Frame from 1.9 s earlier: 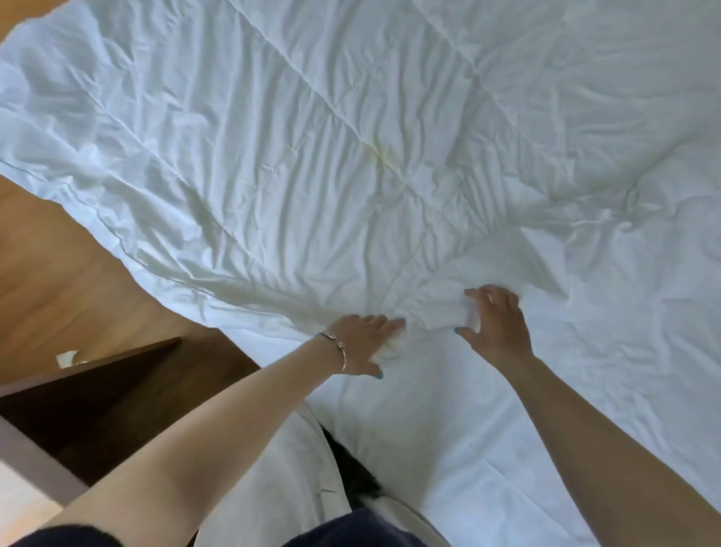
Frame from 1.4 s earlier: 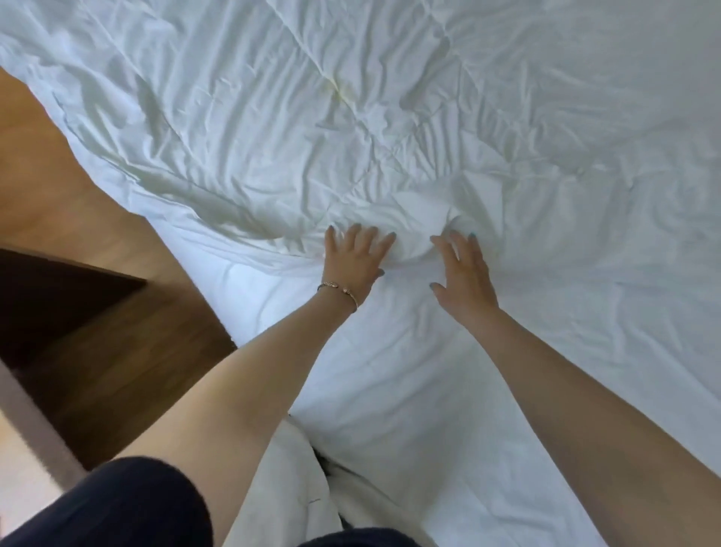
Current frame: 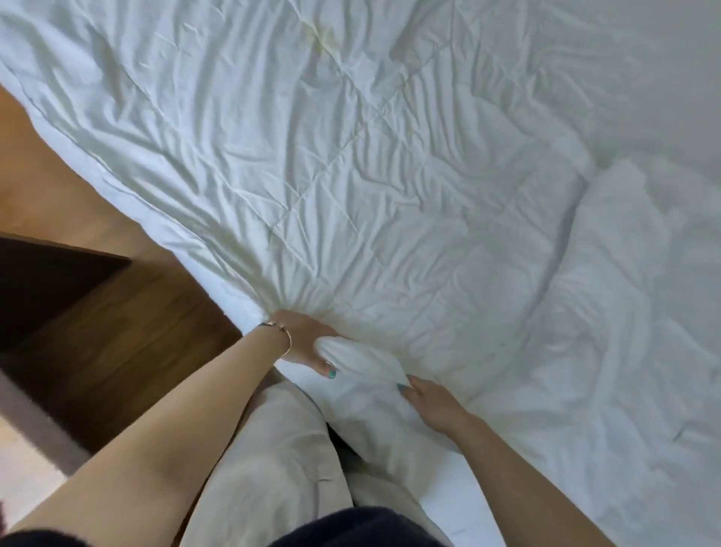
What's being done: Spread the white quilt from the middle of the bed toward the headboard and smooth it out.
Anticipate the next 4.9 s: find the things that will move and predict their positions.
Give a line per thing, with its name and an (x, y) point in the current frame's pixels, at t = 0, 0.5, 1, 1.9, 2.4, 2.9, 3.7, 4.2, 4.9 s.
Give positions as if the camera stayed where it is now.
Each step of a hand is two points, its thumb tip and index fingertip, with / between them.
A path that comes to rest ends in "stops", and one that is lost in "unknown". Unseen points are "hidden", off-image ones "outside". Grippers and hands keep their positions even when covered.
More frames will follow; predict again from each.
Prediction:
white quilt: (394, 169) (441, 182) (472, 244) (469, 250) (524, 342) (508, 327) (563, 353) (614, 468) (609, 460)
left hand: (339, 372)/(341, 336) (404, 403)/(410, 359) (442, 483)/(489, 437) (491, 409)/(473, 367) (451, 497)/(427, 462) outside (551, 470)/(553, 453) outside outside
right hand: (399, 384)/(396, 379) (448, 421)/(455, 388) (563, 507)/(537, 426) (564, 361)/(557, 348) (507, 522)/(495, 504) outside (626, 538)/(618, 504) outside outside

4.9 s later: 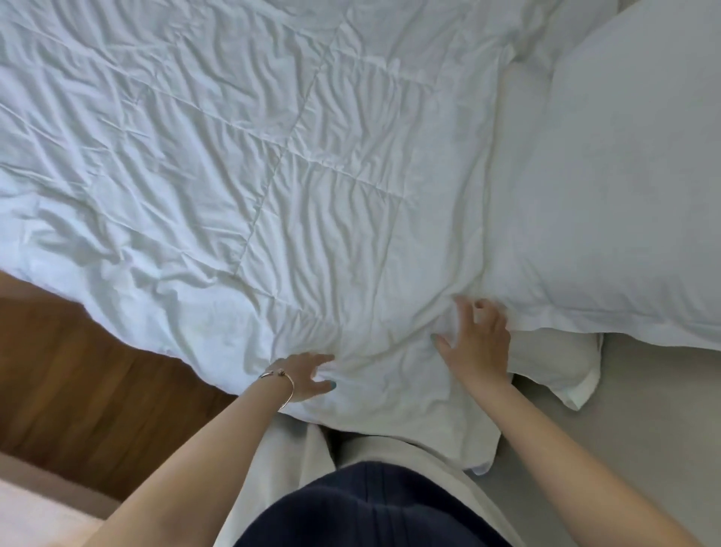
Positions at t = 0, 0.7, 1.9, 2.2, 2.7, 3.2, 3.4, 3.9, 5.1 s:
white quilt: (248, 169) (287, 72) (282, 86) (264, 107) (252, 112) outside outside outside outside
left hand: (336, 381)/(333, 351) (392, 255)/(391, 252) (343, 266)/(370, 237) (301, 292)/(327, 263) (299, 387)/(349, 329) (345, 260)/(360, 217) (393, 199)/(437, 173) (251, 125)/(304, 45) outside
right hand: (435, 336)/(456, 303) (462, 273)/(475, 238) (381, 380)/(433, 373) (441, 321)/(495, 328) (409, 342)/(438, 335) (536, 234)/(521, 250) (329, 249)/(392, 105) (628, 69)/(593, 51) (418, 25)/outside

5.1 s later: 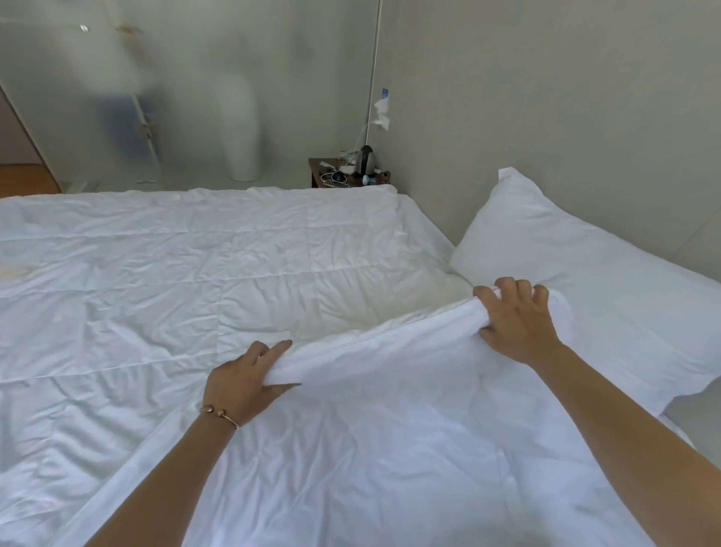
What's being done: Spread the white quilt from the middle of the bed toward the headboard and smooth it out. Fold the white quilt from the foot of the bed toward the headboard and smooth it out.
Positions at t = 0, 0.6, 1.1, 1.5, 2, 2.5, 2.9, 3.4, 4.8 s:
white quilt: (214, 316) (306, 246) (305, 246) (308, 252) (324, 261) (329, 255) (311, 246) (292, 258) (333, 280)
left hand: (300, 374)/(287, 350) (302, 224)/(303, 194) (343, 277)/(329, 261) (339, 283)/(326, 272) (337, 286)/(324, 275) (337, 285)/(324, 278) (315, 257)/(309, 250) (267, 251)/(257, 247) (411, 347)/(401, 334)
right hand: (494, 336)/(487, 301) (422, 214)/(410, 205) (384, 274)/(389, 263) (382, 278)/(389, 269) (382, 283)/(387, 271) (381, 283)/(387, 273) (380, 266)/(383, 262) (370, 256)/(369, 251) (431, 303)/(460, 286)

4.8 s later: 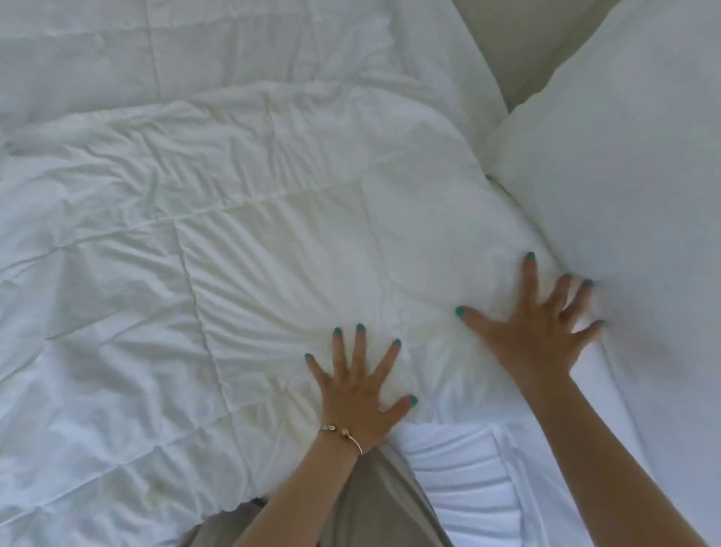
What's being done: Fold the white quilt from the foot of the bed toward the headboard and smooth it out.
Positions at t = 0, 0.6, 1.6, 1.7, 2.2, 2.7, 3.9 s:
white quilt: (225, 237) (210, 185) (269, 123) (279, 115) (319, 108) (356, 93) outside
left hand: (412, 399)/(390, 346) (469, 366)/(429, 280) (435, 153)/(450, 65) (418, 141)/(465, 65) (434, 175)/(448, 142) (422, 114)/(424, 87) outside
right hand: (462, 308)/(535, 261) (555, 258)/(558, 223) (556, 280)/(555, 269) (548, 279)/(543, 277) (531, 291)/(540, 270) (538, 280)/(549, 257) (90, 501)/(83, 445)

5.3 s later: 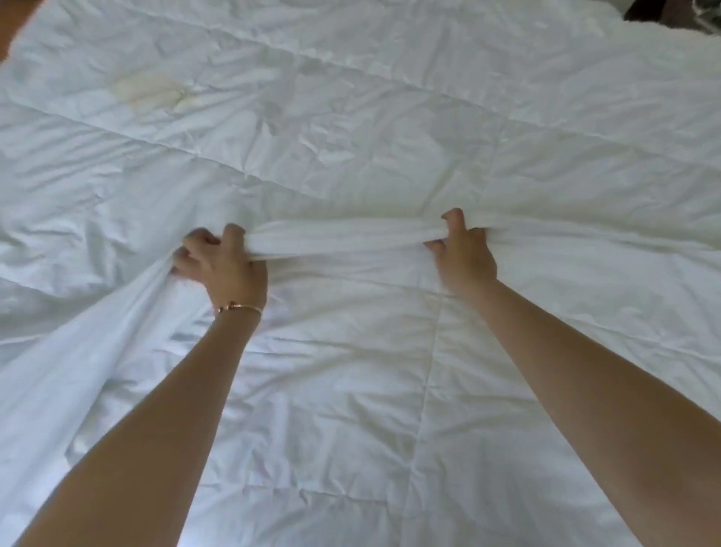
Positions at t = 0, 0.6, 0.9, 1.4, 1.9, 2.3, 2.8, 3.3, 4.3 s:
white quilt: (360, 248) (373, 203) (373, 185) (389, 189) (378, 234) (323, 216) (180, 189) (162, 165) (232, 147)
left hand: (238, 268)/(241, 250) (372, 217)/(349, 178) (367, 209)/(353, 174) (361, 217)/(355, 182) (362, 212)/(357, 180) (296, 240)/(309, 207) (153, 303)/(130, 262) outside/(7, 50) (178, 160)/(174, 134)
right hand: (430, 235)/(446, 220) (422, 229)/(437, 204) (421, 233)/(435, 210) (421, 234)/(440, 209) (418, 222)/(443, 196) (394, 245)/(418, 227) (181, 224)/(186, 164) (211, 168)/(231, 140) (225, 176)/(265, 131)

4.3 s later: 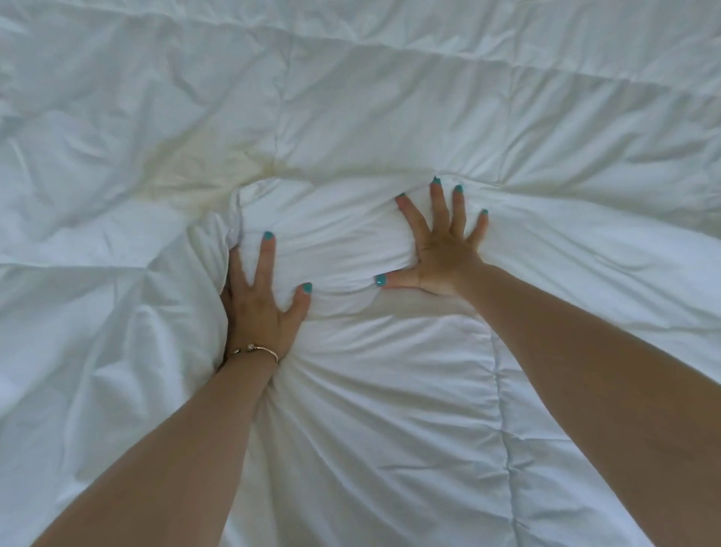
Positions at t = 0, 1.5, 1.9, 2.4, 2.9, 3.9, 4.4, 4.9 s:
white quilt: (372, 237) (663, 251) (672, 240) (601, 303) (294, 416) (194, 251) (242, 212) (241, 250)
left hand: (304, 283)/(267, 235) (672, 258)/(662, 192) (666, 291)/(640, 243) (621, 497)/(606, 437) outside (160, 335)/(126, 259) (181, 317)/(154, 257) (208, 401)/(164, 344)
right hand: (376, 282)/(401, 194) (719, 278)/outside (666, 286)/(666, 242) (605, 453)/(590, 391) outside/(130, 520) (186, 395)/(189, 266) (196, 376)/(205, 253) (189, 379)/(200, 253)

